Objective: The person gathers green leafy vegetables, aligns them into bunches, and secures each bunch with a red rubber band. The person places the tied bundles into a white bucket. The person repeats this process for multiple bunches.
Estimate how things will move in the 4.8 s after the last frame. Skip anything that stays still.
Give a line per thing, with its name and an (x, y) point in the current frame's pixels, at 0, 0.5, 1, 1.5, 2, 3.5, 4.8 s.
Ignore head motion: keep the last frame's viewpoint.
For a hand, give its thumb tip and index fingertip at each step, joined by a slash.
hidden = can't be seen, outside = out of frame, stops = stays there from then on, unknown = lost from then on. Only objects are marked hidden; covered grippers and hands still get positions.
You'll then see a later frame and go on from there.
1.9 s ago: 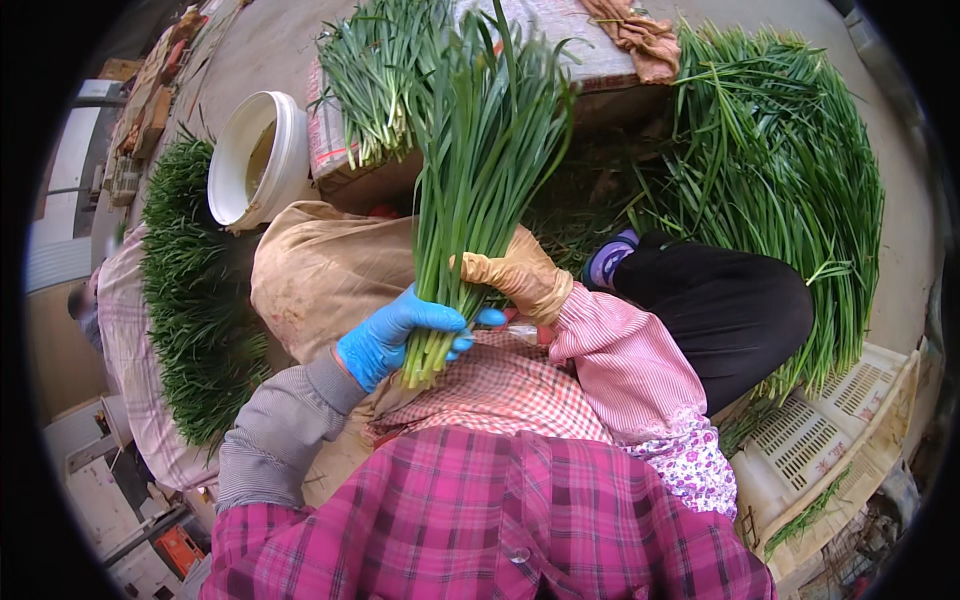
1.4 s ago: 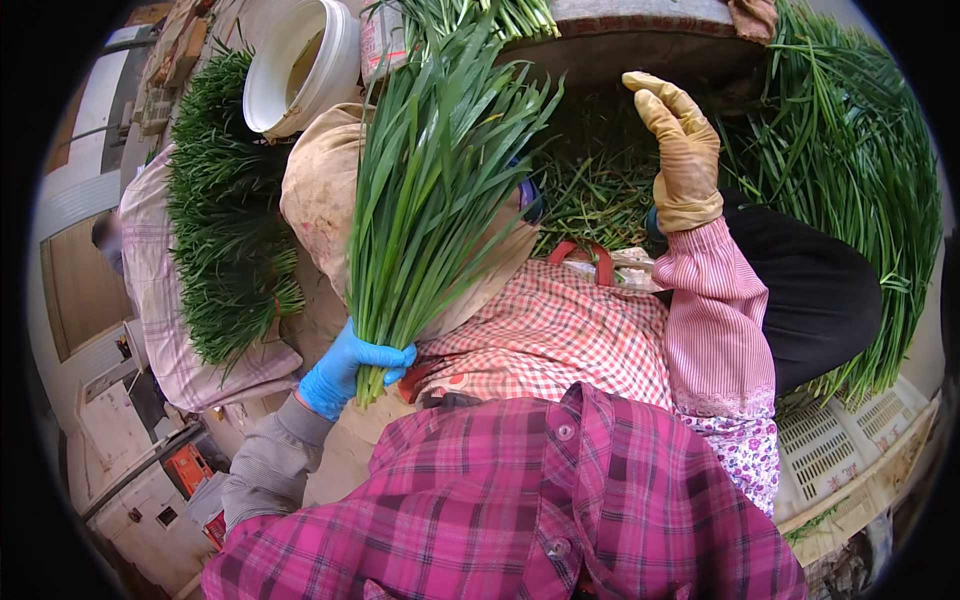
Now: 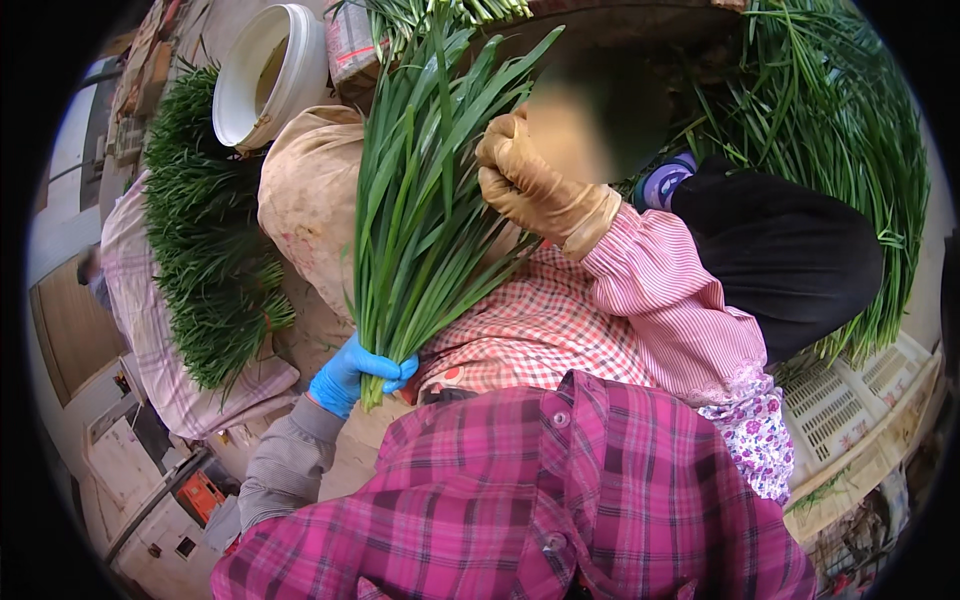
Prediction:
handful of green chives: (425, 217) (416, 245) (418, 245) (437, 245) (429, 256) (349, 203) (354, 188)
left hand: (392, 374)/(415, 336) (402, 412)/(420, 383) (405, 417)/(424, 384) (414, 415)/(430, 372) (422, 410)/(430, 374) (253, 308)/(277, 240) (274, 312)/(300, 242)
right hand: (497, 159)/(499, 157) (587, 90)/(573, 72) (483, 129)/(477, 113) (528, 109)/(533, 106) (434, 170)/(416, 160) (644, 65)/(640, 48) (475, 72)/(469, 67)

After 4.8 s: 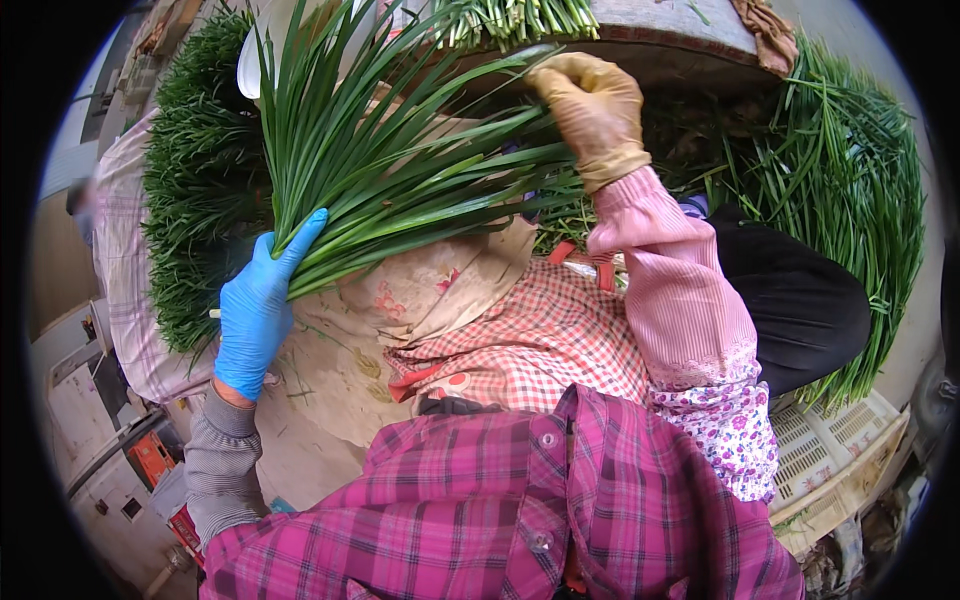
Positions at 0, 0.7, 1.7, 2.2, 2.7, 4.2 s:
handful of green chives: (382, 172) (376, 172) (373, 166) (386, 195) (431, 223) (429, 218)
left hand: (273, 288)/(318, 219) (274, 284)/(318, 216) (278, 276)/(324, 214) (282, 293)/(323, 224) (307, 302)/(359, 240) (305, 305)/(360, 237)
right hand: (534, 83)/(527, 77) (497, 160)/(488, 141) (497, 159)/(485, 147) (531, 145)/(539, 144) (617, 211)/(602, 197) (576, 221)/(565, 212)

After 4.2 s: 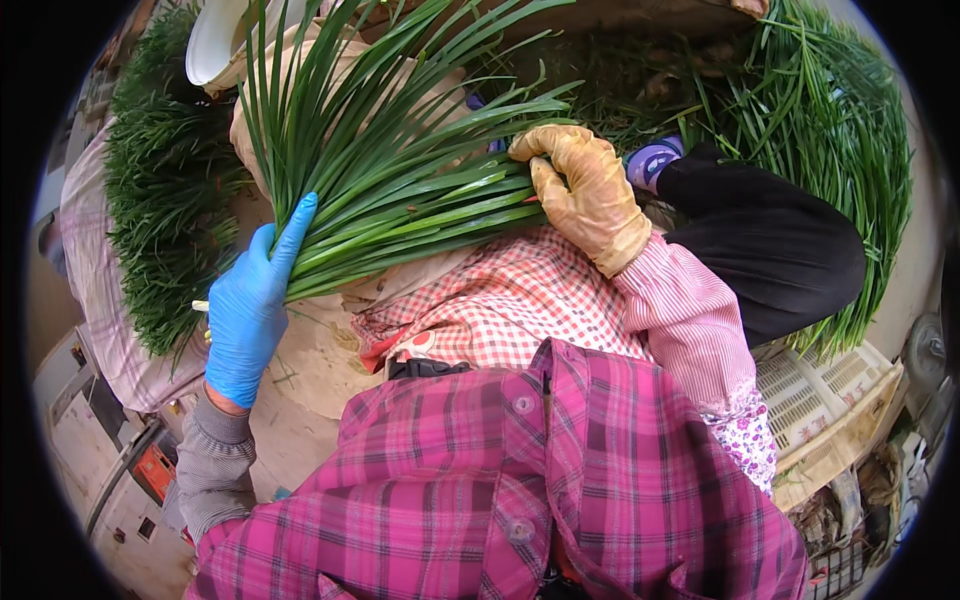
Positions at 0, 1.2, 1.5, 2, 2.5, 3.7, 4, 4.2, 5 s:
handful of green chives: (382, 172) (390, 166) (393, 159) (423, 101) hidden outside outside outside hidden
left hand: (264, 281)/(310, 200) (273, 279)/(315, 202) (274, 278)/(314, 201) (272, 217)/(283, 103) unknown
right hand: (539, 160)/(527, 152) (510, 183)/(511, 177) (524, 165)/(529, 160) (574, 161)/(576, 159) unknown

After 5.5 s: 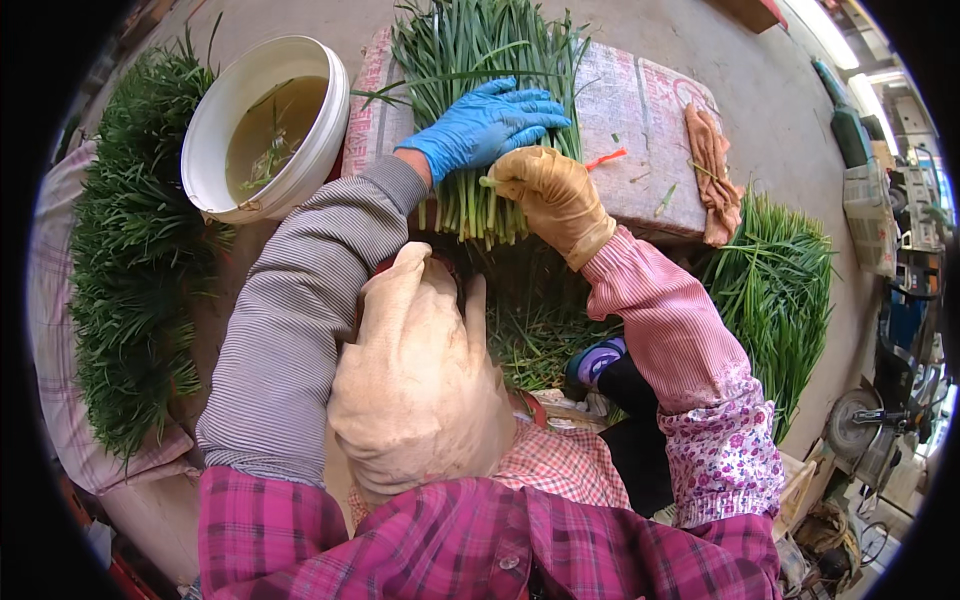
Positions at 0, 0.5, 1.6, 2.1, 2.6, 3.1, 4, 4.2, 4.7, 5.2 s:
large bunch of green chives: (487, 105) (487, 105) (487, 105) (487, 105) (487, 105) (487, 105) (487, 105) (487, 105) (487, 105) (525, 90)
red tie band: (605, 159) (605, 159) (591, 145) (589, 136) (579, 141) (580, 145) (383, 144) (385, 139) (397, 131) (483, 88)
left hand: (536, 137)/(563, 119) (535, 121)/(557, 107) (591, 149)/(588, 139) (589, 134)/(583, 138) (579, 128)/(572, 127) (366, 84)/(372, 76) (361, 143)/(361, 138) (364, 134)/(363, 135) (383, 123)/(385, 119) (473, 87)/(476, 83)
right hand: (504, 187)/(499, 186) (584, 312)/(574, 308) (594, 147)/(599, 141) (592, 132)/(594, 129) (578, 145)/(578, 144) (601, 126)/(592, 127) (589, 139)/(583, 138) (588, 137)/(580, 137) (581, 133)/(574, 133) (556, 105)/(553, 116)

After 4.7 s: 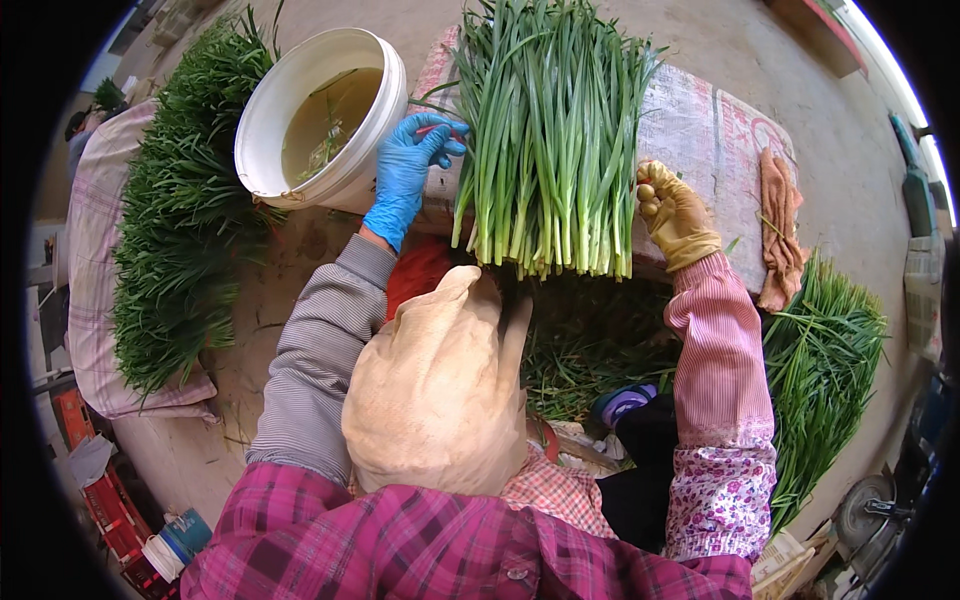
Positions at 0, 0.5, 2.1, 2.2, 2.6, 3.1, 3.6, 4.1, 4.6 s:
large bunch of green chives: (550, 138) (557, 130) (534, 151) (534, 150) (532, 150) (545, 151) (562, 142) (537, 148) (540, 144)
red tie band: (459, 138) (548, 106) (586, 149) (587, 149) (581, 146) (581, 149) (595, 156) (493, 169) (558, 142)
left hand: (446, 126)/(449, 122) (539, 103)/(544, 100) (587, 157)/(587, 127) (588, 157)/(588, 130) (585, 151)/(582, 140) (583, 151)/(582, 142) (578, 199)/(601, 178) (550, 246)/(567, 224) (528, 150)/(529, 128)
right hand: (651, 167)/(644, 166) (627, 135)/(622, 146) (581, 156)/(598, 123) (581, 156)/(600, 124) (578, 157)/(606, 134) (587, 149)/(587, 138) (599, 143)/(597, 141) (506, 131)/(511, 134) (568, 111)/(566, 111)

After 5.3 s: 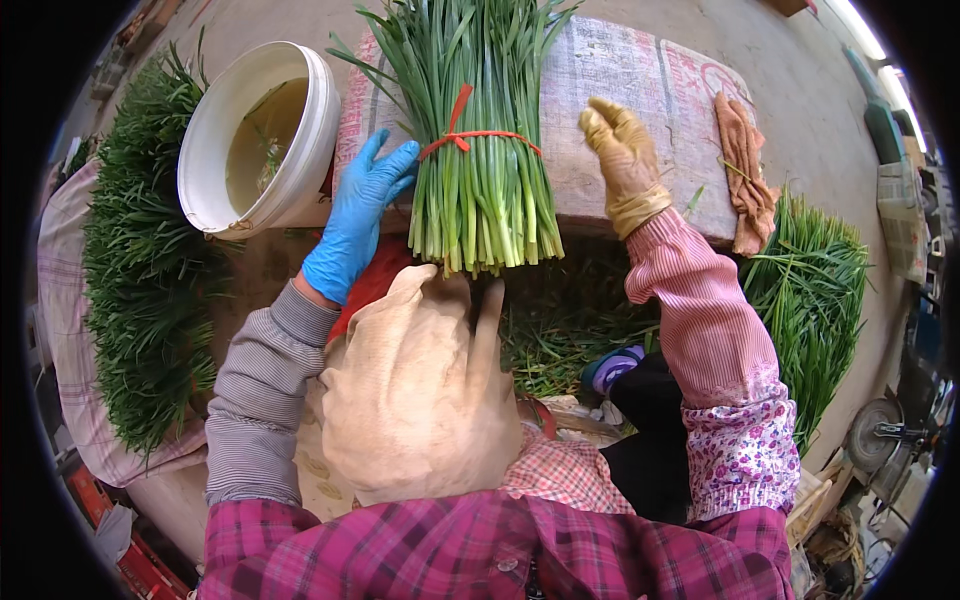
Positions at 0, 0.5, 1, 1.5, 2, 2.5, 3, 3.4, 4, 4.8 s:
large bunch of green chives: (473, 127) (465, 120) (378, 50) (396, 68) (406, 81) (399, 90) (483, 139) (504, 138) (475, 127) (505, 143)
red tie band: (454, 136) (424, 172) (385, 178) (368, 152) (393, 176) (414, 180) (505, 111) (538, 131) (532, 82) (562, 163)
left hand: (416, 144)/(397, 129) (449, 195)/(443, 158) (360, 176)/(347, 153) (391, 175)/(393, 152) (380, 184)/(409, 176) (435, 201)/(440, 168) (579, 290)/(592, 252) (559, 96)/(559, 90) (531, 89)/(550, 113) (522, 193)/(543, 196)
right hand: (580, 100)/(580, 95) (447, 165)/(530, 113) (447, 173)/(546, 45) (519, 48)/(476, 57) (519, 66)/(468, 71) (532, 68)/(490, 76) (585, 69)/(586, 71) (577, 159)/(607, 91) (550, 168)/(572, 94) (673, 172)/(670, 155)

